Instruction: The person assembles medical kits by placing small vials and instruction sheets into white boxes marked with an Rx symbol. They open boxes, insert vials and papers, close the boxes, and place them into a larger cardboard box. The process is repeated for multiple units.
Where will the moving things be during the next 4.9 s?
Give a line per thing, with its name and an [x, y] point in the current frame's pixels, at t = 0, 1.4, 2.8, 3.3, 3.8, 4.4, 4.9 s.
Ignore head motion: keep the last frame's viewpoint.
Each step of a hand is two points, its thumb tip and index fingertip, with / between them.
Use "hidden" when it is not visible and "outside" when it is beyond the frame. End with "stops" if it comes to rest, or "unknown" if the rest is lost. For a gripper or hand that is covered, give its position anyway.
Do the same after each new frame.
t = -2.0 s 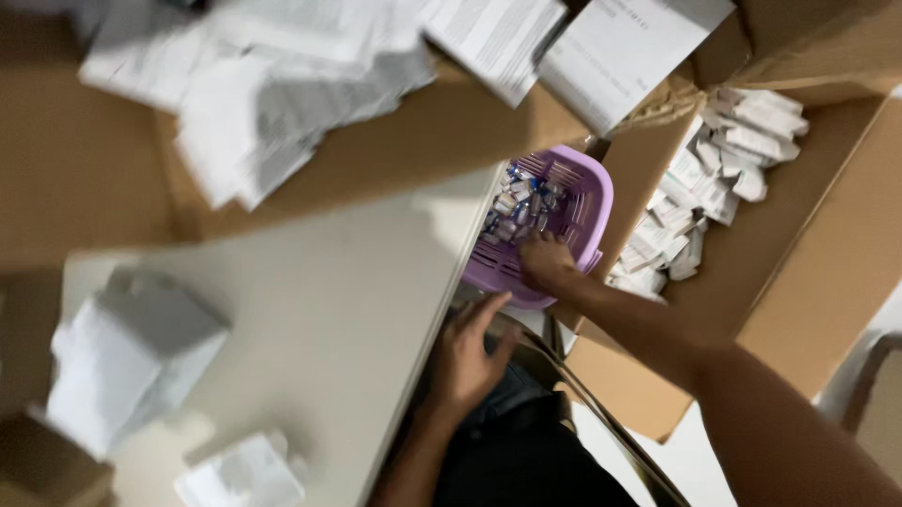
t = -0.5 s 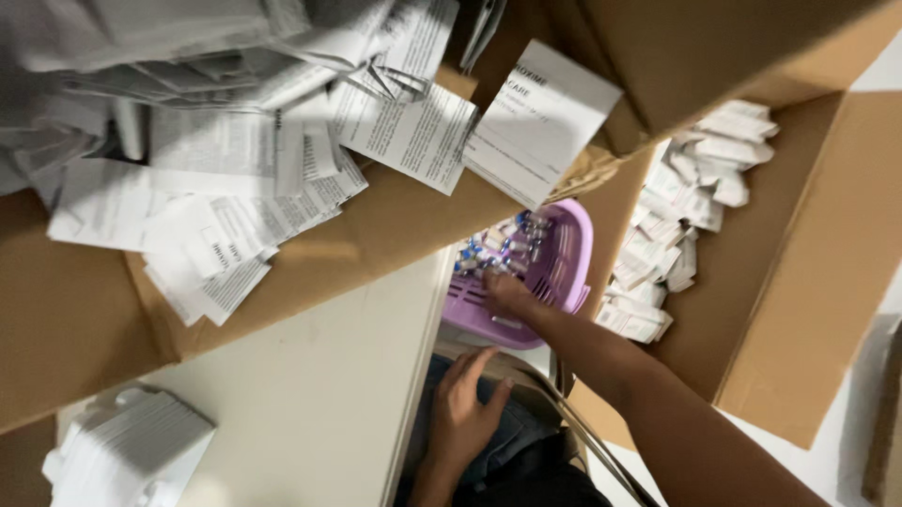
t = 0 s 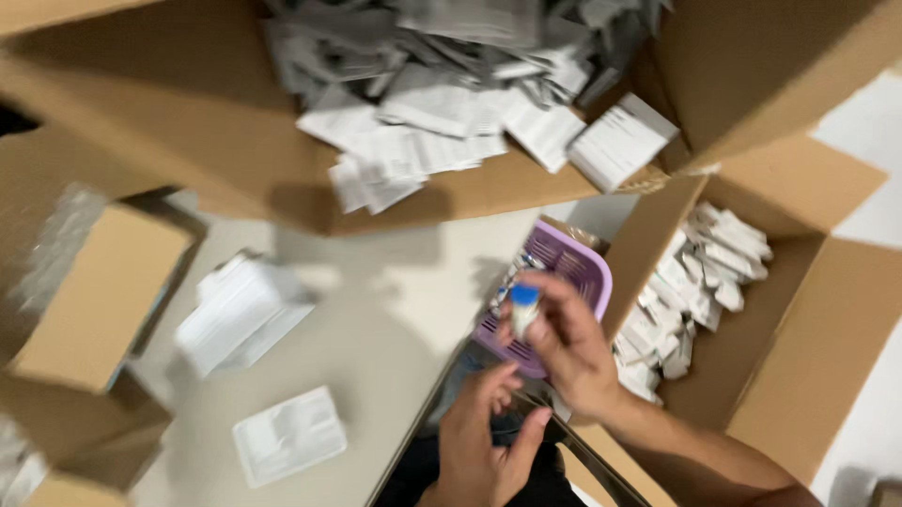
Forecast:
blue-capped vial: [523, 310] [253, 416] [244, 421] [246, 437] outside [265, 496] [258, 467]
white plastic tray: [289, 435] [262, 465] [231, 458] [235, 479] [233, 500] [246, 498] [257, 465]
left hand: [543, 414]/[512, 365] [294, 479]/[233, 475] [286, 477]/[206, 463] outside/[170, 503] outside/[183, 496] outside/[182, 499] outside
right hand: [531, 325]/[524, 280] [266, 441]/[239, 396] [255, 458]/[232, 395] [263, 467]/[227, 407] outside/[216, 496] outside/[197, 491] [262, 488]/[233, 436]

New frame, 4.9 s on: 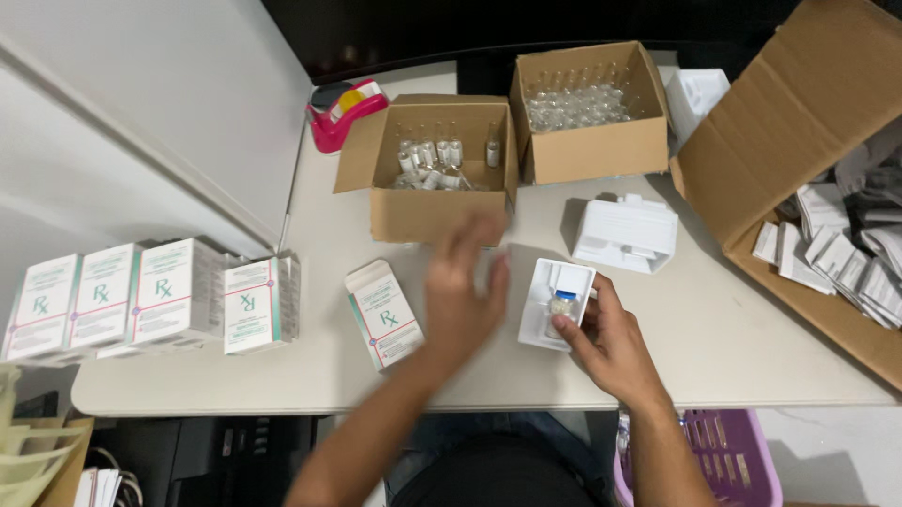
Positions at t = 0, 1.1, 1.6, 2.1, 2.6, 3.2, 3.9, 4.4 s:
blue-capped vial: [562, 306] [565, 316] [565, 318] [528, 329] [527, 336] [536, 338] hidden hidden
white plastic tray: [555, 304] [559, 307] [562, 307] [523, 321] [525, 330] [527, 329] [524, 331] [525, 319]
clear glass ampoule: hidden [536, 313] [545, 321] [506, 326] [510, 330] [514, 333] hidden hidden
folded instruction leaflet: hidden hidden hidden hidden hidden [819, 251] [541, 324] [533, 320]
left hand: [498, 257]/[495, 224] [527, 272]/[528, 260] [541, 301]/[510, 249] [514, 334]/[502, 299] [518, 338]/[504, 299] [541, 347]/[511, 296] [528, 362]/[512, 296] [532, 348]/[515, 321]
right hand: [554, 318]/[568, 276] [568, 305]/[566, 285] [575, 301]/[565, 289] [516, 353]/[522, 309] [519, 347]/[537, 291] [776, 269]/[787, 261] [570, 298]/[570, 284] [554, 312]/[547, 299]

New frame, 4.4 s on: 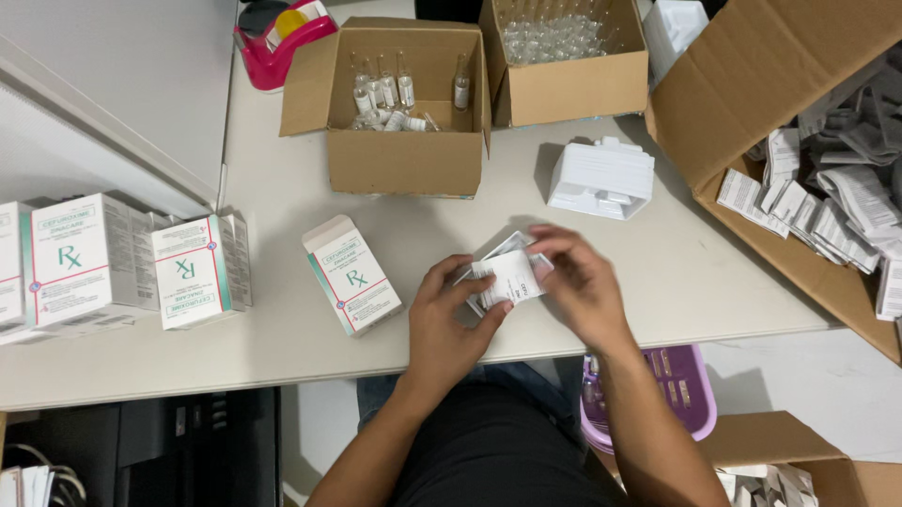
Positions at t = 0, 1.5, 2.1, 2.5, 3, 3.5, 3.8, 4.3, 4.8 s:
white plastic tray: [500, 276] [498, 278] [534, 288] [551, 280] [548, 283] [536, 293] [543, 303] [553, 316] [541, 317]
folded instruction leaflet: [509, 277] [500, 278] hidden hidden hidden [533, 291] [546, 303] [550, 314] [538, 314]
white Rx carton: [352, 276] [350, 272] [440, 305] [459, 303] [468, 300] [459, 302] [457, 302] [462, 315] [460, 313]
left hand: [508, 307]/[490, 278] [417, 294]/[349, 232] [422, 341]/[441, 265] [433, 341]/[462, 267] [461, 339]/[485, 311] [455, 348]/[503, 342] [442, 352]/[497, 350] [447, 355]/[502, 358] [445, 355]/[499, 357]
right hand: [531, 267]/[524, 254] [508, 309]/[507, 283] [566, 278]/[556, 285] [576, 282]/[568, 277] [584, 284]/[568, 274] [567, 305]/[562, 290] [566, 329]/[562, 310] [581, 343]/[565, 320] [557, 347]/[552, 333]

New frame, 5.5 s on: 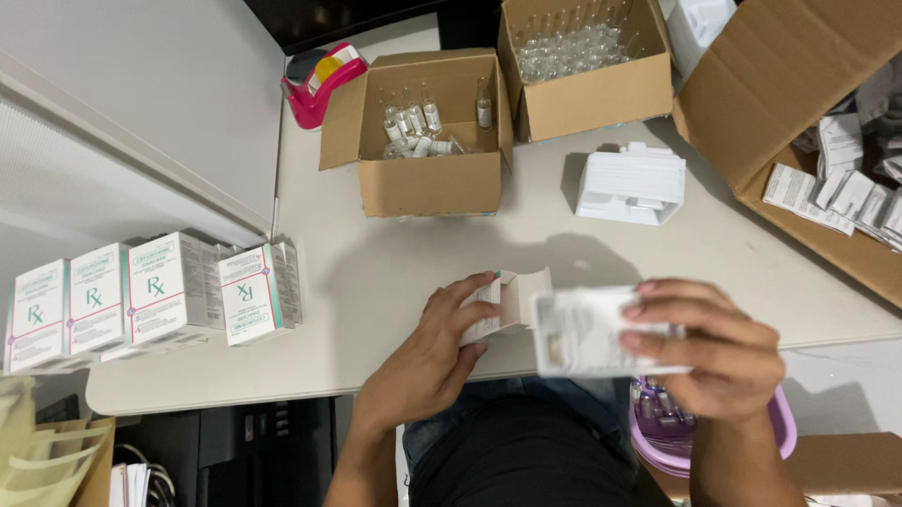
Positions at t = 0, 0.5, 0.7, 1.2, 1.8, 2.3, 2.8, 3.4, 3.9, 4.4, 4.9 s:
white plastic tray: [603, 332] [574, 330] [592, 325] [569, 336] [540, 311] [538, 308] [533, 304] [526, 302] hidden hidden hidden
folded instruction leaflet: [609, 332] [583, 330] [598, 326] [569, 336] [540, 311] [539, 308] [535, 304] [529, 304] [520, 304] [518, 303] [539, 312]
white Rx carton: [488, 308] [481, 331] [481, 328] [485, 336] [479, 319] [479, 315] [482, 313] [483, 311] [484, 313] [482, 312] [488, 317]
left hand: [485, 348]/[495, 305] [487, 369]/[488, 311] [488, 367]/[481, 304] [486, 372]/[500, 307] [479, 352]/[497, 289] [482, 346]/[497, 285] [485, 346]/[497, 281] [484, 342]/[495, 279] [485, 347]/[496, 281] [483, 344]/[496, 281] [511, 354]/[495, 279]
right hand: [638, 337]/[632, 339] [609, 354]/[597, 342] [623, 345]/[615, 337] [590, 363]/[585, 354] [563, 345]/[517, 320] [546, 345]/[519, 316] [526, 338]/[517, 312] [516, 325]/[512, 285] [519, 313]/[517, 299] [520, 309]/[512, 281] [546, 299]/[557, 267]

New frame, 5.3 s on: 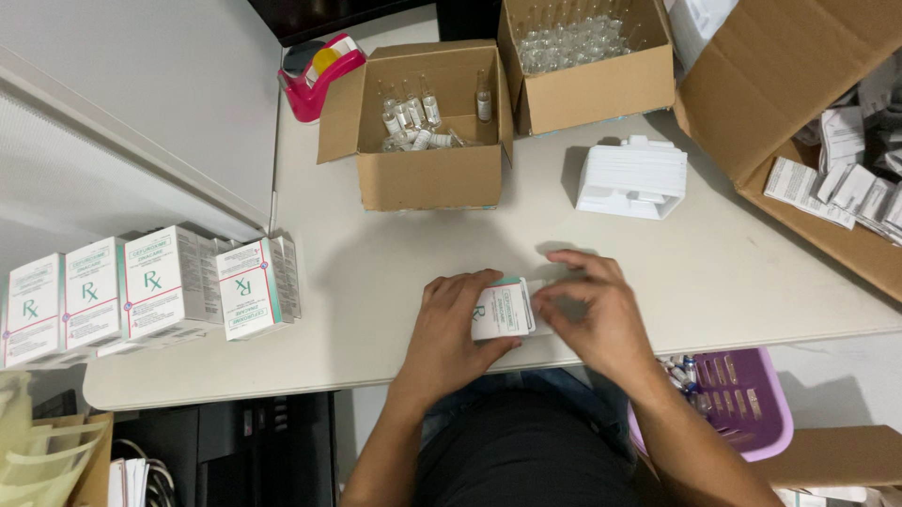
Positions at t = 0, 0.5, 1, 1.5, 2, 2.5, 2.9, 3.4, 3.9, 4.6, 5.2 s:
white Rx carton: [493, 311] [481, 307] [492, 320] [493, 320] [493, 319] [492, 319] [492, 318] [492, 317] [492, 317] [487, 307] [512, 284]
left hand: [520, 347]/[499, 277] [508, 340]/[482, 271] [510, 352]/[497, 288] [515, 354]/[499, 288] [516, 354]/[499, 289] [516, 352]/[499, 286] [515, 353]/[500, 287] [515, 352]/[498, 286] [516, 352]/[499, 287] [511, 335]/[486, 275] [500, 313]/[446, 243]
right hand: [541, 307]/[537, 295] [541, 332]/[543, 271] [519, 367]/[516, 322] [523, 360]/[525, 320] [525, 361]/[525, 321] [525, 360]/[526, 319] [523, 364]/[523, 321] [525, 363]/[525, 321] [525, 366]/[522, 324] [505, 355]/[511, 306] [539, 297]/[543, 261]

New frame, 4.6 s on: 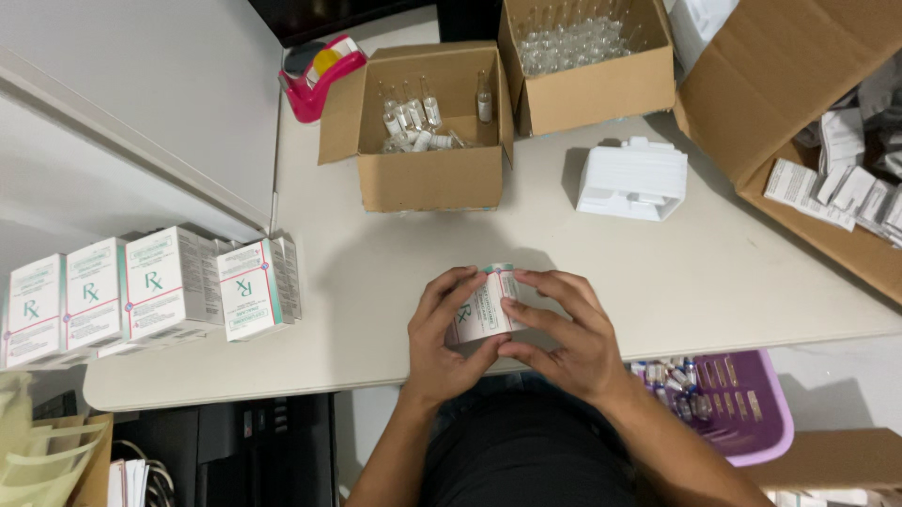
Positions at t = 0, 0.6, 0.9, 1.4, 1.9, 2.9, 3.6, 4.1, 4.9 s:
white Rx carton: [482, 308] [507, 285] [508, 311] [461, 307] [213, 330] hidden hidden hidden hidden
left hand: [506, 336]/[481, 277] [496, 315]/[441, 245] [508, 335]/[505, 292] [458, 349]/[408, 274] [241, 374]/[191, 374] [682, 403]/[697, 403] [688, 428]/[686, 412] [809, 505]/[803, 494] [801, 506]/[800, 485]
right hand: [500, 356]/[507, 308] [534, 298]/[538, 262] [526, 324]/[518, 315] [476, 341]/[497, 250] [270, 371]/[220, 315] [688, 424]/[713, 399] [767, 465]/[778, 462] [746, 436]/[760, 438] outside

